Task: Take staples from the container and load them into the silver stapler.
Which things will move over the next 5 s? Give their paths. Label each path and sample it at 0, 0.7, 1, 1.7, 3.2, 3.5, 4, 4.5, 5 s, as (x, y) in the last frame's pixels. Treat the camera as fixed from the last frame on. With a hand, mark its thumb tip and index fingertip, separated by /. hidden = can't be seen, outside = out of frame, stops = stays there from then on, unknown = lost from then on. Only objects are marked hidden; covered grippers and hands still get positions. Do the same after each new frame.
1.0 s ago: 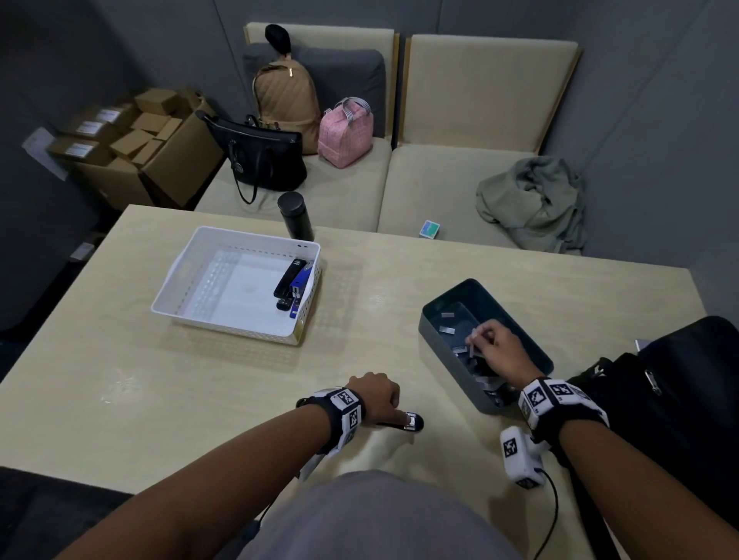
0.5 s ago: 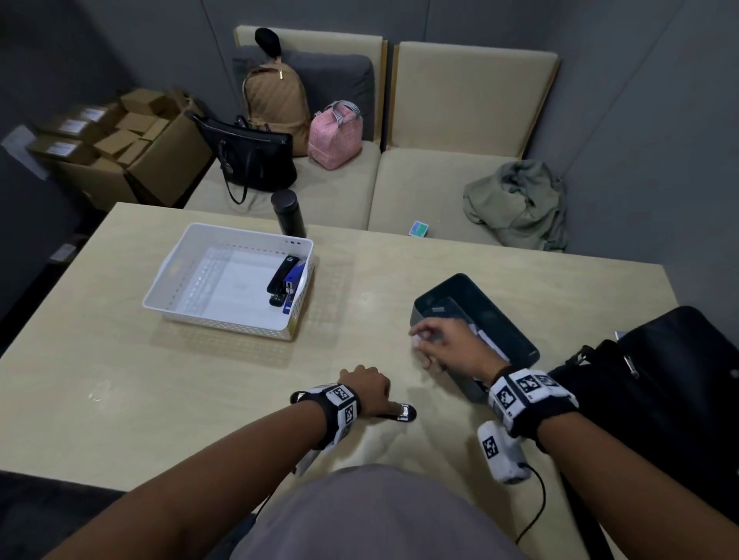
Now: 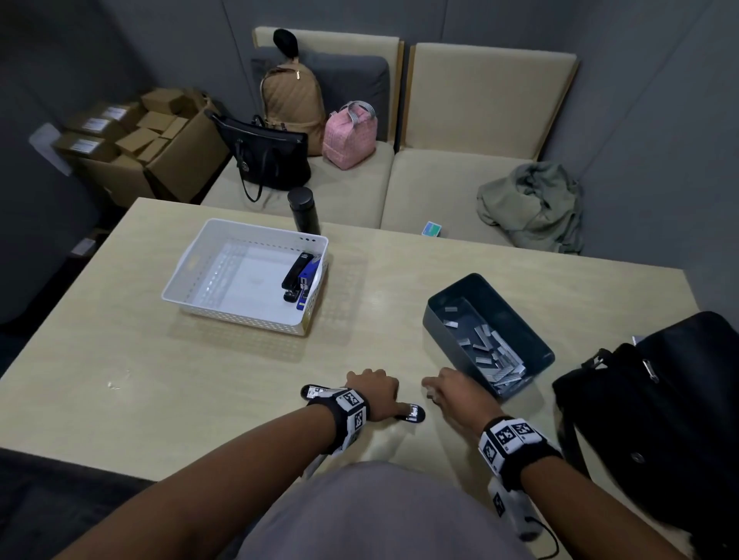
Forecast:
black and silver stapler: (404, 412) (405, 410) (399, 409) (383, 408) (382, 401) (400, 408) (338, 386) (387, 407) (383, 401)
strip of staples: hidden hidden hidden hidden (419, 391) (424, 406) hidden hidden hidden
left hand: (419, 411)/(387, 402) (410, 409)/(390, 402) (393, 404)/(378, 394) (379, 406)/(359, 393) (380, 395)/(383, 393) (395, 399)/(391, 397) (408, 408)/(384, 387) (386, 402)/(345, 360) (377, 398)/(346, 373)
right hand: (437, 390)/(425, 388) (413, 410)/(408, 401) (415, 409)/(412, 406) (412, 424)/(408, 404) (428, 392)/(427, 392) (429, 413)/(423, 402) (407, 413)/(416, 412) (409, 415)/(413, 413) (404, 407)/(409, 406)

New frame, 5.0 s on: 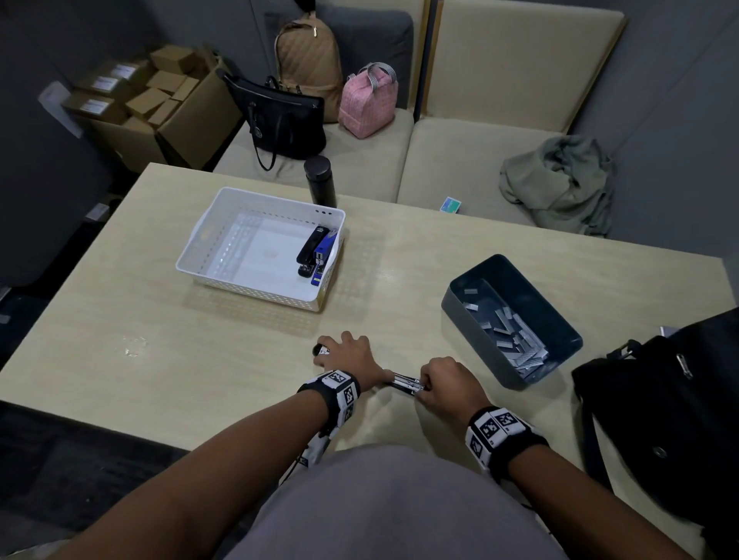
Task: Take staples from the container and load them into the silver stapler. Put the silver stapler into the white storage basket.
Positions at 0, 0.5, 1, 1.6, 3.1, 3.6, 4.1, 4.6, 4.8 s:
black and silver stapler: (397, 381) (397, 380) (392, 380) (387, 379) (388, 379) (384, 375) (389, 358) (403, 367) (407, 352)
strip of staples: hidden (445, 385) (404, 373) (399, 376) (400, 379) (398, 377) hidden hidden hidden
left hand: (392, 378)/(360, 351) (387, 375)/(363, 354) (389, 373)/(362, 352) (384, 372)/(361, 354) (383, 373)/(360, 352) (382, 381)/(359, 357) (357, 347)/(362, 333) (379, 360)/(393, 346) (387, 339)/(400, 334)
right hand: (419, 389)/(424, 387) (456, 391)/(453, 376) (416, 385)/(410, 379) (411, 379)/(408, 381) (412, 385)/(411, 382) (413, 386)/(406, 365) (417, 365)/(404, 335) (436, 367)/(417, 345) (401, 332)/(394, 347)

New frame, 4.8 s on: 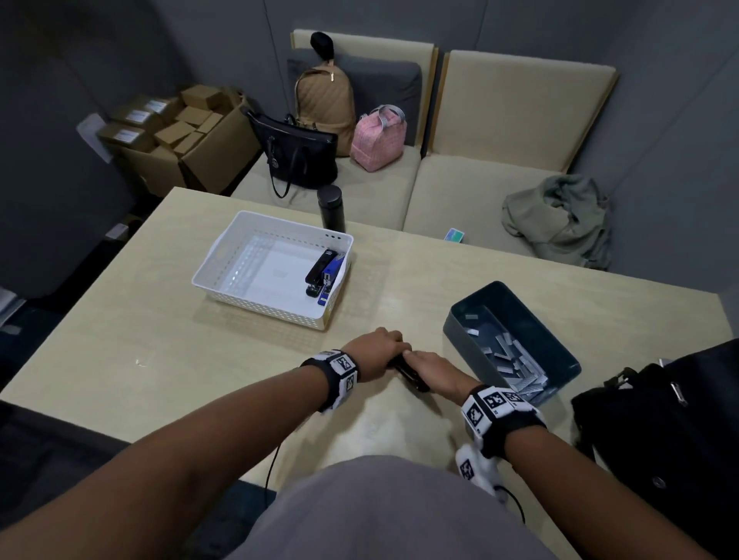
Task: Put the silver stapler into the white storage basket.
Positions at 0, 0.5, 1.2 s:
black and silver stapler: (408, 372) (312, 264) (304, 255)
left hand: (388, 358)/(401, 354) (312, 246)/(332, 261) (309, 242)/(296, 261)
right hand: (402, 351)/(395, 366) (304, 256)/(300, 265) (329, 258)/(323, 259)

